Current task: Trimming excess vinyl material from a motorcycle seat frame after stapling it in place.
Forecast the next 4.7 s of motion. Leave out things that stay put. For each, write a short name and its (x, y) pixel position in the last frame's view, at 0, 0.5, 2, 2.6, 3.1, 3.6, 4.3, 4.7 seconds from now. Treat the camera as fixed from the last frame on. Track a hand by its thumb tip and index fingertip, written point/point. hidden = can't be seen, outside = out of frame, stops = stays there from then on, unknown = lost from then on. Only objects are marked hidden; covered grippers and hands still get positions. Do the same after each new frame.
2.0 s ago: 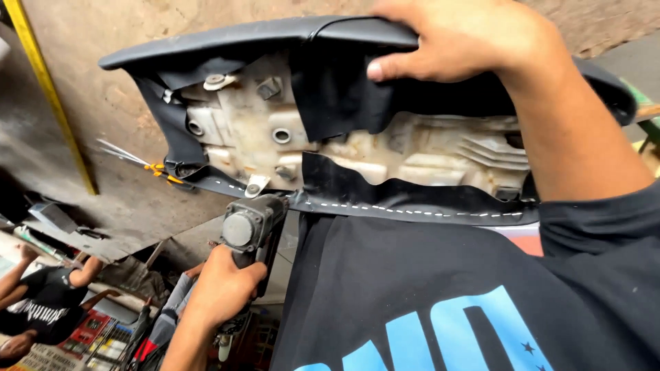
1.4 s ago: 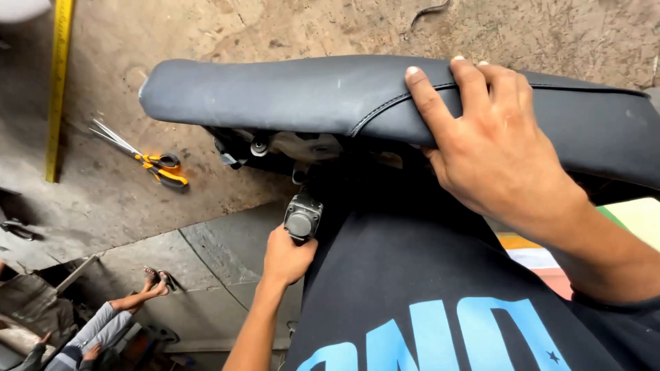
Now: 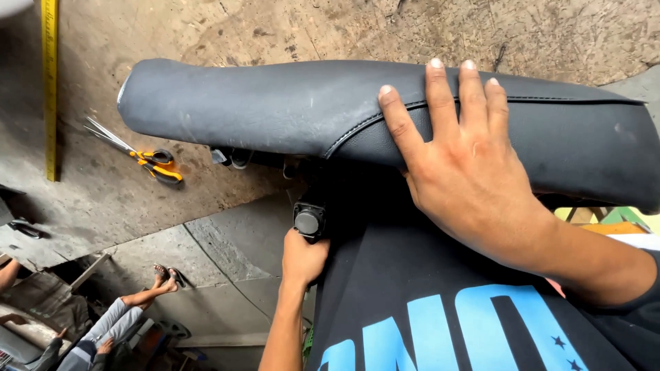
black vinyl motorcycle seat: (382, 124) (384, 118) (404, 94) (338, 157) (371, 140) (368, 138) (385, 130) (372, 112)
pneumatic staple gun: (310, 218) (307, 213) (239, 192) (245, 185) (278, 208) (283, 201) (292, 204) (302, 207)
left hand: (322, 242)/(320, 242) (319, 238)/(316, 239) (245, 223)/(247, 231) (248, 213)/(252, 208) (282, 231)/(280, 224) (292, 223)/(289, 221) (301, 224)/(297, 223) (306, 229)/(296, 201)
right hand: (420, 150)/(390, 91) (423, 141)/(394, 61) (297, 150)/(281, 128) (280, 150)/(319, 85) (327, 112)/(320, 28) (325, 131)/(315, 42) (332, 125)/(324, 40) (349, 101)/(331, 15)

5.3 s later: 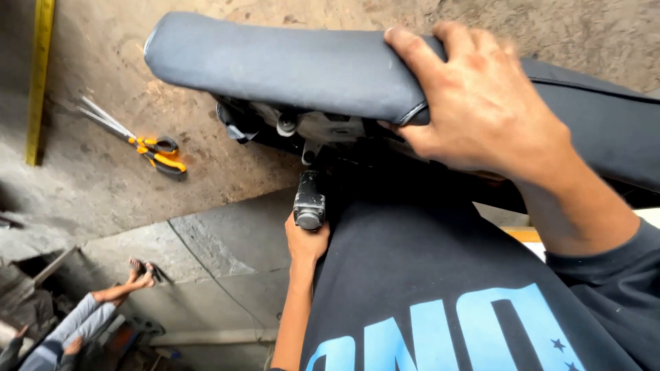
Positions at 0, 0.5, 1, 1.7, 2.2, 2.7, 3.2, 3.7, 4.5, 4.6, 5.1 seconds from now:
black vinyl motorcycle seat: (423, 108) (425, 128) (412, 89) (406, 69) (383, 88) (397, 149) (397, 165) (387, 184) (404, 101) (406, 75) (405, 69)
pneumatic staple gun: (309, 203) (299, 215) (240, 177) (244, 163) (245, 211) (271, 192) (274, 177) (272, 178) (228, 155) (229, 148) (219, 150)
left hand: (322, 220)/(315, 222) (307, 240)/(298, 224) (246, 201)/(220, 186) (251, 194)/(232, 166) (255, 230)/(256, 235) (274, 215)/(270, 212) (277, 197)/(273, 203) (276, 198)/(274, 195) (244, 173)/(211, 161) (244, 163)/(215, 153) (231, 169)/(216, 156)
right hand: (401, 131)/(392, 30) (413, 73)/outside (332, 97)/(350, 51) (310, 114)/(307, 59) (415, 9)/outside (408, 162)/(430, 85) (370, 179)/(406, 114) (375, 204)/(398, 145) (388, 50)/outside (374, 65)/outside (333, 142)/(305, 95)

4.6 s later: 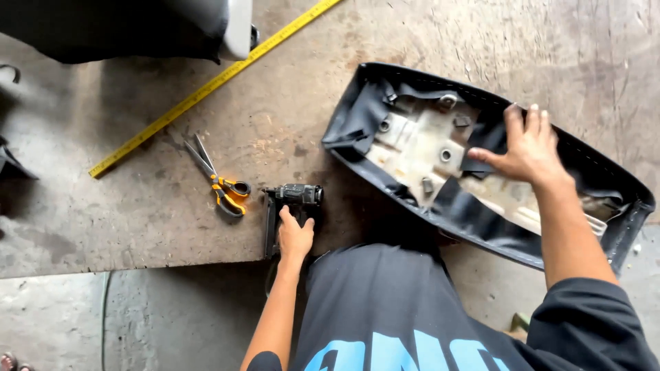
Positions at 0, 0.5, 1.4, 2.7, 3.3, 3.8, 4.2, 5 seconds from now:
black vinyl motorcycle seat: (485, 165) (481, 164) (503, 84) (463, 158) (463, 169) (469, 181) (471, 187) (463, 199)
pneumatic staple gun: (291, 209) (291, 205) (284, 203) (284, 203) (284, 203) (288, 205) (266, 206) (310, 194)
left hand: (310, 220)/(284, 207) (305, 218)/(295, 205) (360, 74)/(347, 58) (345, 193)/(339, 195) (339, 200)/(342, 189) (308, 232)/(281, 204) (281, 222)/(261, 211) (301, 203)/(295, 204)
right hand: (471, 152)/(514, 106) (403, 213)/(403, 167) (421, 27)/(412, 36) (348, 188)/(364, 195) (344, 205)/(349, 180) (345, 205)/(359, 207) (344, 213)/(345, 198) (342, 210)/(345, 202)

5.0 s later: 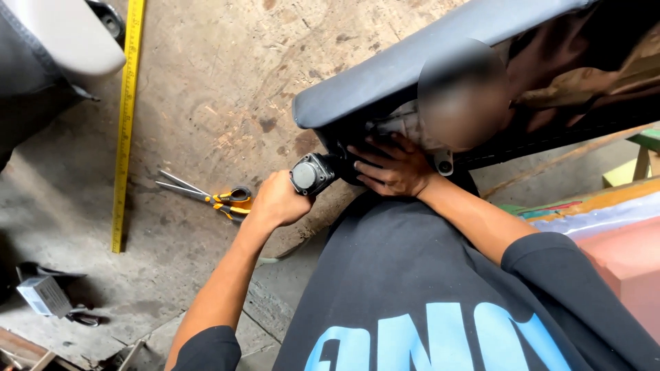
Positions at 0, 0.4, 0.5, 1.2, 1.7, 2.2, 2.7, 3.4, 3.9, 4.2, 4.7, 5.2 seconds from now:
black vinyl motorcycle seat: (505, 82) (510, 82) (508, 83) (509, 96) (506, 95) (506, 94) (508, 92) (501, 98) (496, 98) (495, 98) (500, 90) (520, 96)
pneumatic staple gun: (313, 175) (317, 177) (316, 179) (320, 181) (316, 178) (314, 177) (324, 200) (330, 181) (321, 183) (325, 180) (326, 181) (324, 189)
left hand: (310, 198)/(306, 196) (312, 201)/(305, 199) (310, 200)/(305, 199) (311, 199)/(307, 198) (313, 189)/(309, 193) (318, 198)/(311, 196) (316, 221)/(311, 217) (328, 203)/(316, 204) (328, 206)/(323, 203) (334, 198)/(327, 199) (334, 199)/(323, 198) (330, 218)/(325, 208)
right hand: (357, 176)/(356, 166) (359, 178)/(357, 165) (360, 177)/(357, 165) (360, 182)/(352, 166) (360, 184)/(353, 165) (367, 180)/(358, 167) (359, 166)/(360, 159) (368, 184)/(356, 173) (363, 180)/(352, 168) (364, 178)/(355, 167) (365, 183)/(353, 170) (376, 180)/(357, 168)

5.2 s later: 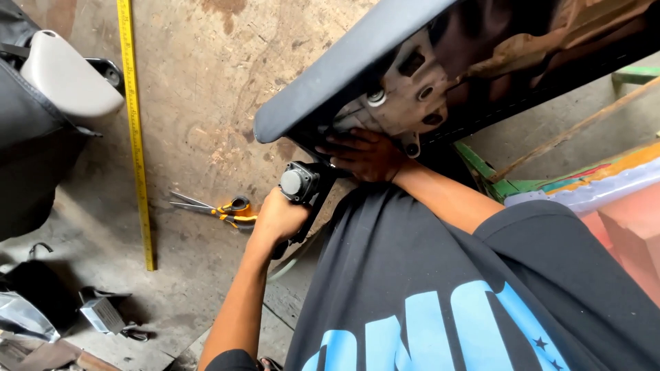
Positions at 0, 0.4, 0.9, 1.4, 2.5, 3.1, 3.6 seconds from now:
black vinyl motorcycle seat: (464, 62) (463, 67) (479, 54) outside (497, 12) (498, 23) (491, 27)
pneumatic staple gun: (303, 187) (306, 186) (309, 188) (302, 232) (353, 224) (359, 217) (352, 210)
left hand: (306, 211)/(306, 203) (308, 206)/(309, 204) (313, 214)/(317, 210) (323, 244)/(312, 225) (371, 238)/(365, 244) (375, 231)/(370, 237) (366, 227)/(367, 225)
right hand: (345, 170)/(324, 161) (351, 177)/(325, 164) (350, 172)/(323, 152) (300, 98)/(281, 68) (431, 80)/(388, 33) (437, 82)/(390, 39) (433, 85)/(387, 43)

